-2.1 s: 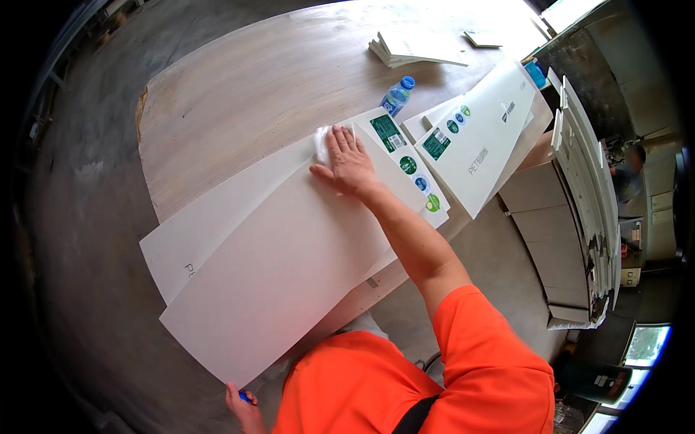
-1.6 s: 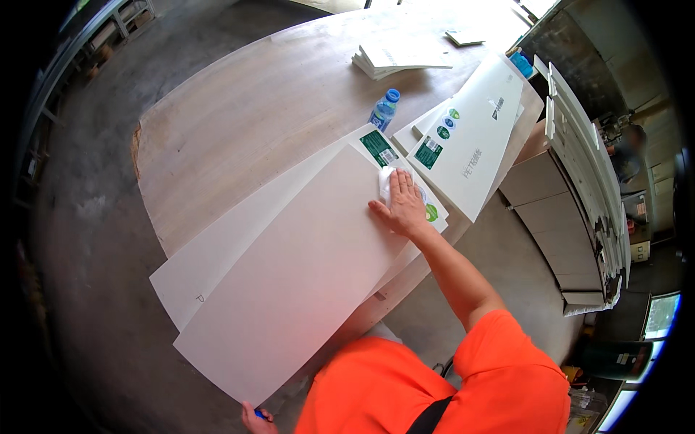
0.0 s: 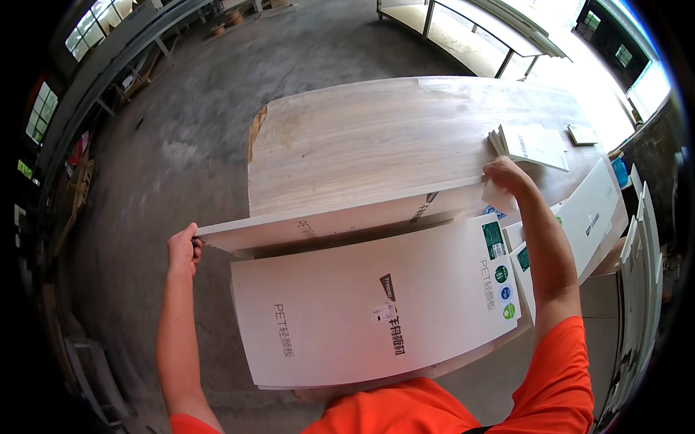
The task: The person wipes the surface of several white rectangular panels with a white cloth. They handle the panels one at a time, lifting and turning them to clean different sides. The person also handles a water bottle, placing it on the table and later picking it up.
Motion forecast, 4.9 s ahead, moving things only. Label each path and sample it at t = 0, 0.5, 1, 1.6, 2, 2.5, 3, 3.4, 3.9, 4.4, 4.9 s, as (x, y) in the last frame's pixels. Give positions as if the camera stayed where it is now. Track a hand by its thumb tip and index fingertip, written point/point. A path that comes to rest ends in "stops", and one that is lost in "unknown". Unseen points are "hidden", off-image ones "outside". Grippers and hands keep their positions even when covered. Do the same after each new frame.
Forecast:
white wiping cloth: (496, 196) (444, 221) (260, 266) (238, 311) (387, 334) (472, 207) (499, 315) (489, 326) (499, 380) (560, 300) (504, 243)
white panel with printed edge: (342, 219) (339, 198) (338, 188) stops
white panel with round green and blue logos: (375, 306) (375, 306) (328, 309) (358, 312) (376, 306) (376, 305) (379, 301) (373, 293) (375, 339) (388, 291) (352, 284)
small blue hand tool: (197, 243) (232, 316) (277, 379) hidden hidden hidden hidden hidden hidden hidden hidden
left hand: (193, 222)/(196, 234) (220, 246)/(221, 248) (284, 366)/(273, 360) (228, 386)/(241, 387) (242, 342)/(242, 340) (237, 342)/(236, 340) (232, 332)/(234, 333) (241, 338)/(241, 350) (215, 366)/(219, 365) (166, 295)/(179, 309) (192, 301)/(202, 308)
right hand: (487, 175)/(492, 178) (432, 189)/(435, 194) (256, 282)/(265, 245) (240, 345)/(233, 312) (377, 358)/(395, 326) (460, 218)/(482, 201) (486, 319)/(511, 310) (502, 312)/(500, 313) (521, 360)/(518, 357) (597, 254)/(572, 261) (494, 197)/(491, 211)

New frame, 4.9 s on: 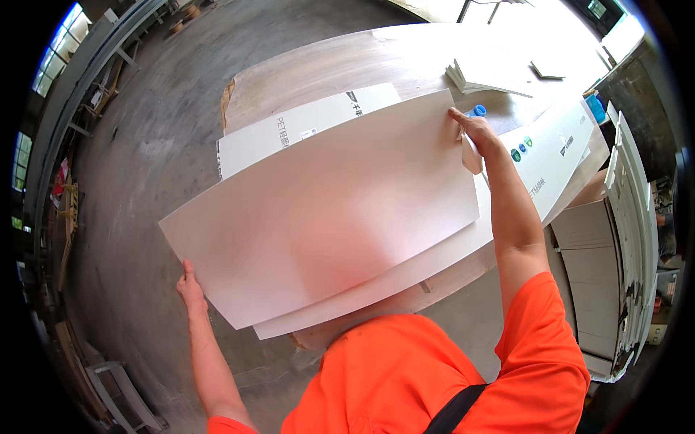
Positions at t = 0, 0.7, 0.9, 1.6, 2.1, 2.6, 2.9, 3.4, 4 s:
white wiping cloth: (470, 154) (281, 207) (209, 257) (263, 332) (427, 222) (433, 193) (390, 119) (423, 235) (464, 209)
white panel with round green and blue logos: (331, 212) (321, 254) (319, 254) (309, 253) (329, 251) (336, 238) (334, 243) (343, 237) (342, 241)
left hand: (187, 260)/(198, 268) (257, 350)/(268, 355) (255, 349)/(267, 354) (242, 359)/(264, 358) (238, 328)/(247, 333) (231, 329)/(238, 333) (229, 333)/(232, 336) (224, 316)/(232, 320) (225, 311)/(234, 314)
right hand: (450, 111)/(452, 127) (277, 226)/(279, 189) (216, 274)/(208, 239) (251, 364)/(236, 340) (397, 247)/(424, 219) (409, 211)/(440, 183) (375, 138)/(404, 114) (394, 264)/(422, 228) (447, 215)/(473, 203)

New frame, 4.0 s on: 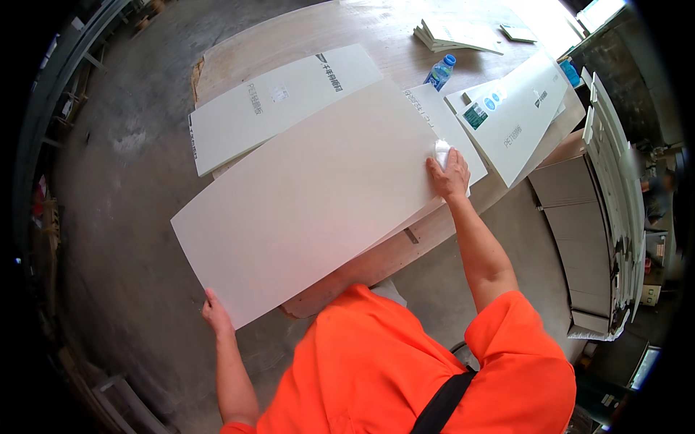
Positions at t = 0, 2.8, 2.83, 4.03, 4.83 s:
white wiping cloth: (442, 154) (447, 170) (446, 170) (447, 176) (394, 73)
white panel with round green and blue logos: (320, 197) (284, 187) (284, 188) (282, 184) (269, 77)
small blue hand tool: hidden (223, 330) (223, 330) (219, 324) (187, 175)
left hand: (207, 289)/(218, 292) (206, 313)/(217, 318) (206, 313)/(217, 318) (201, 307)/(209, 308) (178, 164)/(179, 168)
right hand: (426, 160)/(450, 148) (436, 159)/(439, 165) (436, 159)/(439, 165) (436, 156)/(437, 159) (381, 62)/(384, 65)

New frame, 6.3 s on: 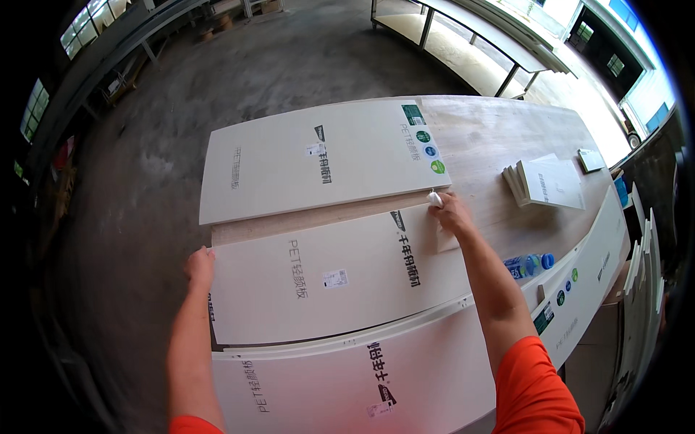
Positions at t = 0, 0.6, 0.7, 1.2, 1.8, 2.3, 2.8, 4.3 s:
white wiping cloth: (442, 220) (412, 322) (358, 342) (232, 385) outside (472, 385) (479, 284) (562, 405)
white panel with black lettering: (364, 391) (364, 391) (364, 391) (360, 386) (359, 404) (378, 393) (378, 393) outside
small blue hand tool: hidden (223, 424) outside outside outside (273, 418) (271, 418) outside
left hand: (213, 253)/(204, 251) (228, 414)/(218, 407) outside outside outside/(234, 433) (279, 411)/(274, 403) (273, 412)/(269, 403) (128, 431)/(130, 415)
right hand: (431, 207)/(435, 197) (388, 336)/(411, 297) (336, 356)/(356, 313) (203, 414)/(194, 379) outside/(343, 421) (464, 381)/(491, 352) (470, 289)/(482, 268) (603, 359)/(581, 369)

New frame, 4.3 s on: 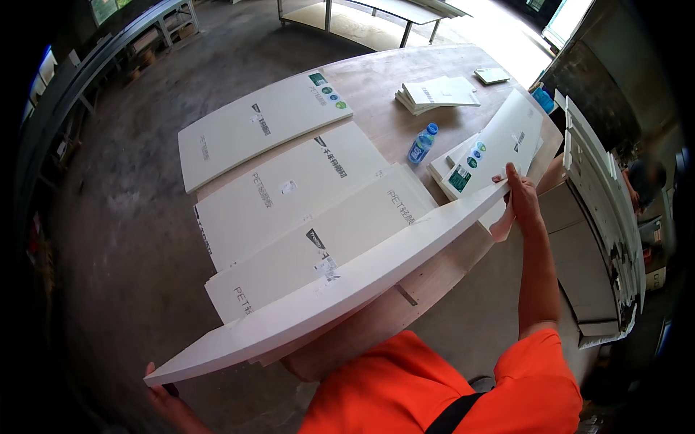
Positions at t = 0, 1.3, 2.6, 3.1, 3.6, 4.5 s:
white wiping cloth: (503, 219) (214, 301) (298, 363) (284, 376) (272, 382) (405, 263)
white panel with black lettering: (337, 280) (306, 294) (302, 294) (286, 308) (281, 320) (305, 296)
small blue hand tool: (170, 388) hidden (246, 399) (267, 423) (284, 423) hidden
left hand: (148, 377)/(150, 365) (256, 393)/(267, 394) (226, 381)/(250, 388) (246, 414)/(261, 409) (260, 414)/(274, 408) (216, 363)/(228, 365)
right hand: (509, 165)/(498, 184) (219, 320)/(207, 280) (315, 385)/(290, 360) (310, 393)/(275, 387) (305, 400)/(268, 391) (394, 287)/(408, 258)

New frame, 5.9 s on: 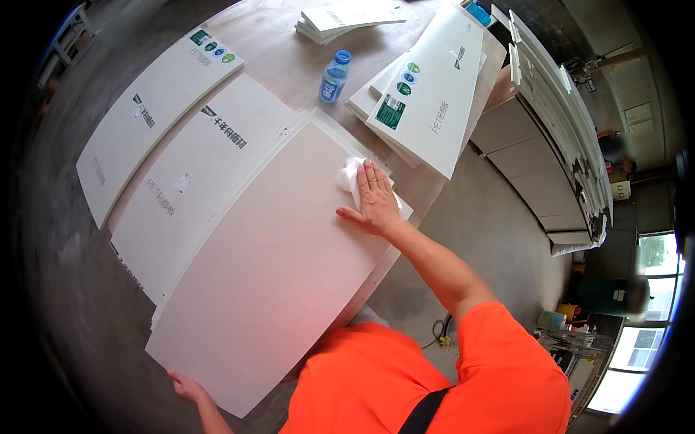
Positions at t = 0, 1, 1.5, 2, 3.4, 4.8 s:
white wiping cloth: (353, 177) (369, 188) (381, 256) (283, 174) (281, 150) (326, 44)
white panel with black lettering: (271, 266) (264, 264) (267, 263) (188, 200) (146, 123) (146, 123)
left hand: (169, 372)/(175, 373) (170, 373)/(176, 373) (200, 388)/(212, 382) (128, 330)/(142, 333) (184, 268)/(182, 269) (182, 272)/(182, 275)
right hand: (334, 210)/(360, 164) (358, 208)/(381, 175) (372, 235)/(368, 236) (269, 146)/(269, 148) (291, 166)/(288, 150) (326, 47)/(334, 51)

